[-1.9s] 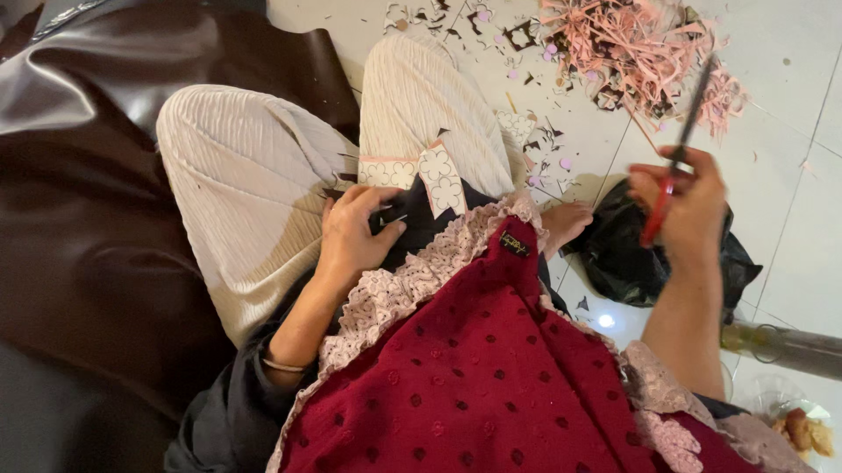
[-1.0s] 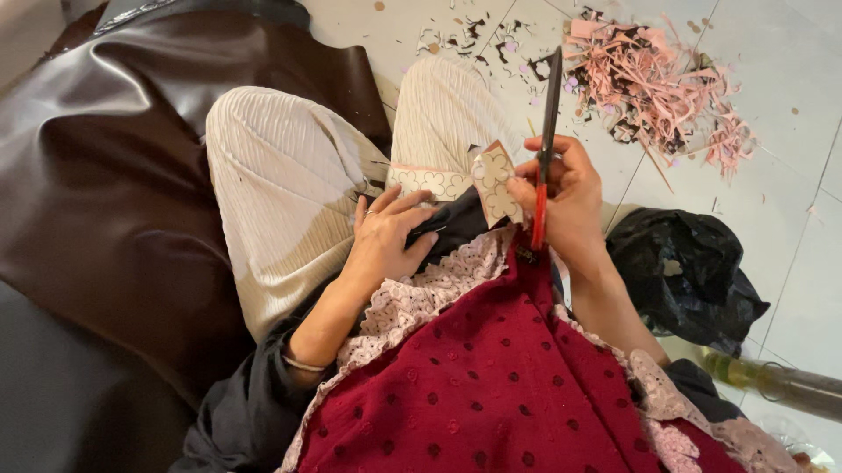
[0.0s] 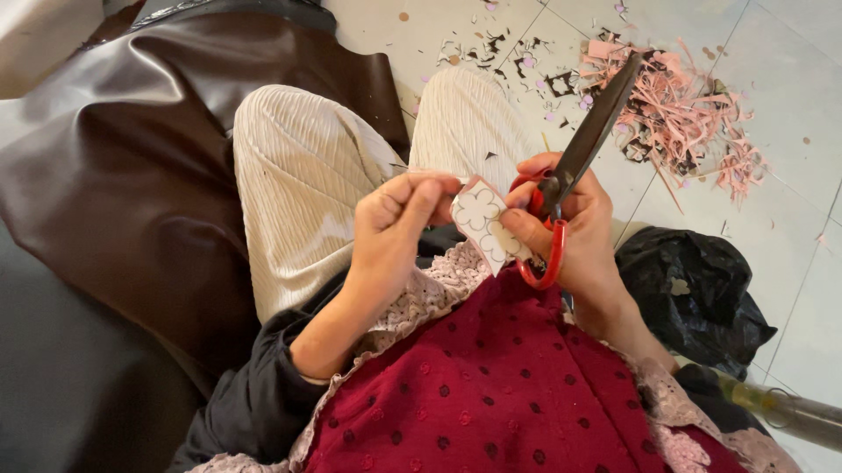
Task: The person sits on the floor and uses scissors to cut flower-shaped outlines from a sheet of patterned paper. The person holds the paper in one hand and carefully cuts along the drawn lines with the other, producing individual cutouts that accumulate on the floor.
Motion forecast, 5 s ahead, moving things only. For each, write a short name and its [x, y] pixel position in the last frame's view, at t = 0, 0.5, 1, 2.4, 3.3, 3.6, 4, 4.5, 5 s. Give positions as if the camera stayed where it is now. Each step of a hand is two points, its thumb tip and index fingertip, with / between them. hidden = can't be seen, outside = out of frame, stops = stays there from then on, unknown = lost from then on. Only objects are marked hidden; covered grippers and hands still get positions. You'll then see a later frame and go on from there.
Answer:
red-handled scissors: [558, 181] [530, 197] [496, 233] [491, 243] [490, 247] [493, 249] [493, 252] [493, 252] [493, 259]
short paper piece with two flower outlines: [487, 223] [418, 194] [405, 196] [437, 225] [434, 234] [434, 236] [432, 239] stops
left hand: [441, 187]/[460, 186] [440, 205]/[434, 190] [426, 201]/[401, 185] [459, 229]/[445, 208] [454, 228]/[455, 221] [455, 231]/[455, 224] [455, 233]/[455, 224] [455, 236]/[454, 227] [459, 241]/[457, 235]
right hand: [505, 216]/[525, 170] [497, 240]/[501, 182] [489, 274]/[466, 215] [501, 295]/[458, 225] [505, 303]/[454, 236] [505, 304]/[457, 248] [513, 304]/[456, 248] [513, 305]/[451, 242] [518, 317]/[450, 235]

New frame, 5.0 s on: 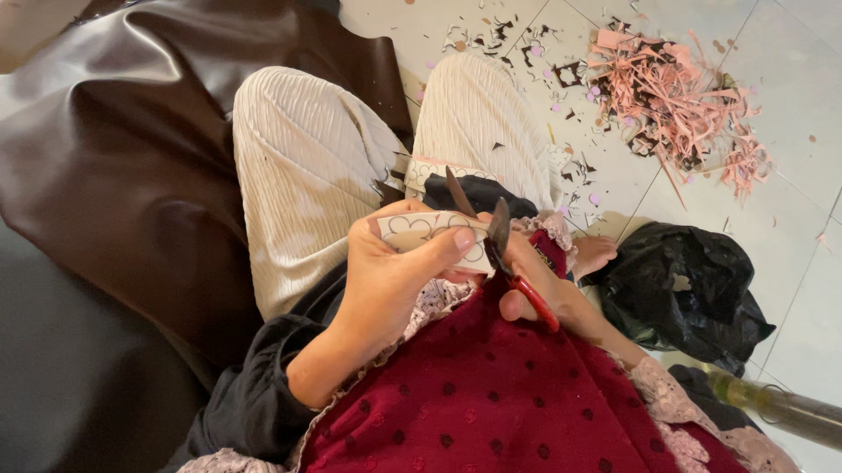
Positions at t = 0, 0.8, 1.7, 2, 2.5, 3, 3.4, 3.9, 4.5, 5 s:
short paper piece with two flower outlines: [435, 235] [440, 215] [432, 221] stops
left hand: [463, 233]/[462, 226] [473, 236]/[478, 218] [465, 237]/[471, 234] [464, 240]/[468, 236] [460, 224]/[470, 220] [463, 232]/[467, 228] [461, 224]/[465, 227] [463, 225]/[467, 220] [467, 226]/[473, 223] [458, 229]/[462, 225]
right hand: [520, 310]/[453, 226] [518, 294]/[464, 251] [525, 309]/[468, 238] [527, 304]/[464, 240] [534, 303]/[463, 235] [533, 308]/[454, 228] [530, 303]/[460, 229] [529, 297]/[460, 244] [528, 297]/[442, 225] [532, 297]/[466, 254]

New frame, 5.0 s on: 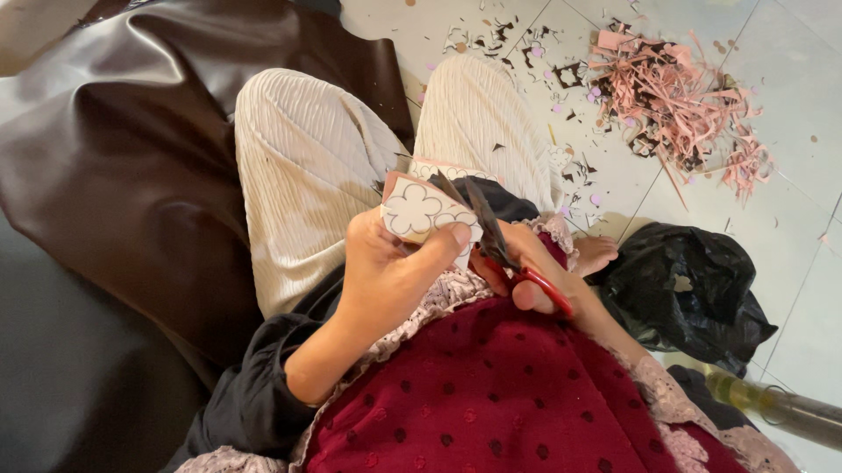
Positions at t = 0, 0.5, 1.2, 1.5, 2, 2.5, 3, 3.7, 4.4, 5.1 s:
red-handled scissors: [492, 238] [496, 222] [491, 226] [495, 237] [495, 242] [500, 248] [501, 252] [505, 245] [519, 246] [510, 247]
short paper piece with two flower outlines: [432, 215] [409, 187] [418, 183] [411, 181] [420, 189] [424, 199] [429, 202] [438, 189] [446, 183] [439, 181]
left hand: [458, 230]/[463, 225] [438, 205]/[440, 191] [433, 204]/[439, 191] [428, 199]/[432, 178] [437, 213]/[438, 199] [438, 221]/[442, 195] [439, 224]/[444, 207] [450, 214]/[439, 205] [452, 224]/[438, 203] [453, 212]/[435, 198]
right hand: [532, 297]/[467, 254] [516, 281]/[465, 220] [507, 284]/[468, 234] [515, 297]/[472, 244] [521, 301]/[475, 256] [525, 306]/[481, 263] [524, 308]/[485, 267] [531, 297]/[482, 260] [541, 301]/[491, 256] [531, 296]/[487, 260]

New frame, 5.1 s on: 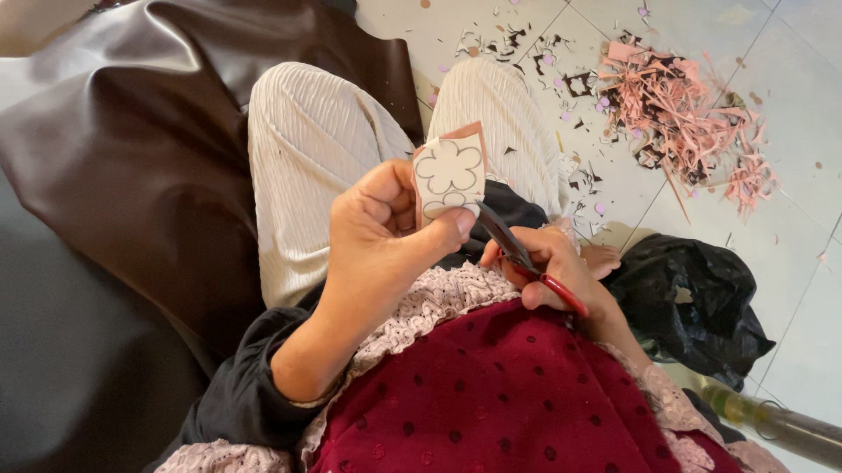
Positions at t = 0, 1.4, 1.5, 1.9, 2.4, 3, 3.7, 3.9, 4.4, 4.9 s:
red-handled scissors: [514, 251] [545, 249] [546, 249] [552, 251] [548, 248] [535, 251] [519, 255] stops
short paper piece with two flower outlines: [450, 181] [463, 192] [463, 192] [461, 193] [465, 199] [467, 194] [484, 207] [477, 204] [479, 210] [483, 220]
left hand: [463, 213]/[446, 199] [465, 223]/[456, 206] [464, 222]/[455, 206] [462, 222]/[450, 209] [462, 224]/[459, 198] [472, 214]/[465, 189] [487, 228]/[463, 210] [482, 222]/[470, 221] [478, 225]/[460, 225] [479, 230]/[463, 227]
right hand: [535, 301]/[490, 263] [545, 304]/[526, 254] [547, 303]/[527, 255] [546, 301]/[530, 253] [539, 294]/[527, 253] [546, 300]/[505, 241] [543, 305]/[470, 237] [545, 302]/[471, 218] [539, 304]/[474, 228] [541, 301]/[478, 259]

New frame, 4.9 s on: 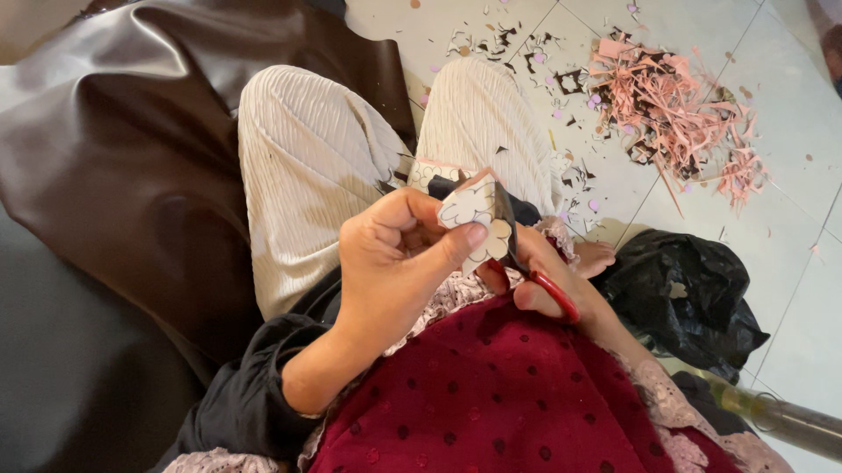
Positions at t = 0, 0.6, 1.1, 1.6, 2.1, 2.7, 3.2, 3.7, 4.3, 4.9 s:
red-handled scissors: [510, 251] [514, 257] [513, 258] [508, 253] [516, 257] [511, 250] [509, 244] [511, 244] [502, 226] [509, 237]
short paper piece with two flower outlines: [476, 219] [481, 224] [481, 227] [477, 225] [484, 234] [480, 221] [480, 220] [483, 225] [482, 187] [488, 211]
left hand: [473, 230]/[457, 227] [477, 237]/[459, 224] [478, 235]/[459, 225] [468, 229]/[457, 229] [472, 232]/[463, 237] [470, 221]/[451, 244] [470, 215]/[453, 233] [471, 216]/[449, 235] [476, 207]/[469, 221] [474, 222]/[468, 233]
right hand: [536, 299]/[473, 259] [542, 307]/[477, 251] [533, 304]/[475, 256] [532, 301]/[464, 240] [539, 306]/[463, 232] [536, 302]/[467, 233] [543, 296]/[472, 244] [542, 298]/[477, 245] [526, 278]/[473, 237] [532, 296]/[496, 249]

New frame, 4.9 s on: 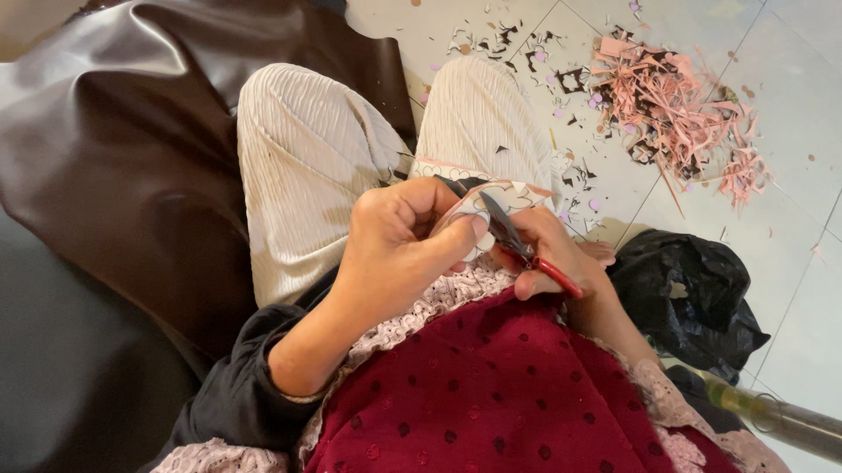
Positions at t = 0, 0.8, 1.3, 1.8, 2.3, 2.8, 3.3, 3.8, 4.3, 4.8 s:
red-handled scissors: [509, 236] [511, 238] [496, 215] [500, 219] [497, 220] [494, 216] [496, 214] [485, 212] [479, 225] [502, 210]
short paper piece with two flower outlines: [487, 210] [480, 214] [473, 176] [470, 183] [469, 183] [471, 187] [473, 184] [467, 168] [448, 168] [469, 148]
left hand: [474, 221]/[467, 232] [470, 222]/[447, 238] [474, 192]/[472, 191] [473, 202]/[467, 208] [470, 205]/[465, 210] [471, 205]/[469, 210] [465, 197]/[465, 204] [461, 179]/[453, 180] [435, 172]/[429, 169] [459, 160]/[450, 148]
right hand: [531, 296]/[496, 249] [534, 296]/[495, 250] [522, 271]/[471, 223] [519, 271]/[483, 232] [513, 273]/[479, 233] [531, 273]/[477, 236] [529, 270]/[472, 233] [496, 268]/[455, 228] [483, 282]/[456, 235] [495, 259]/[481, 222]

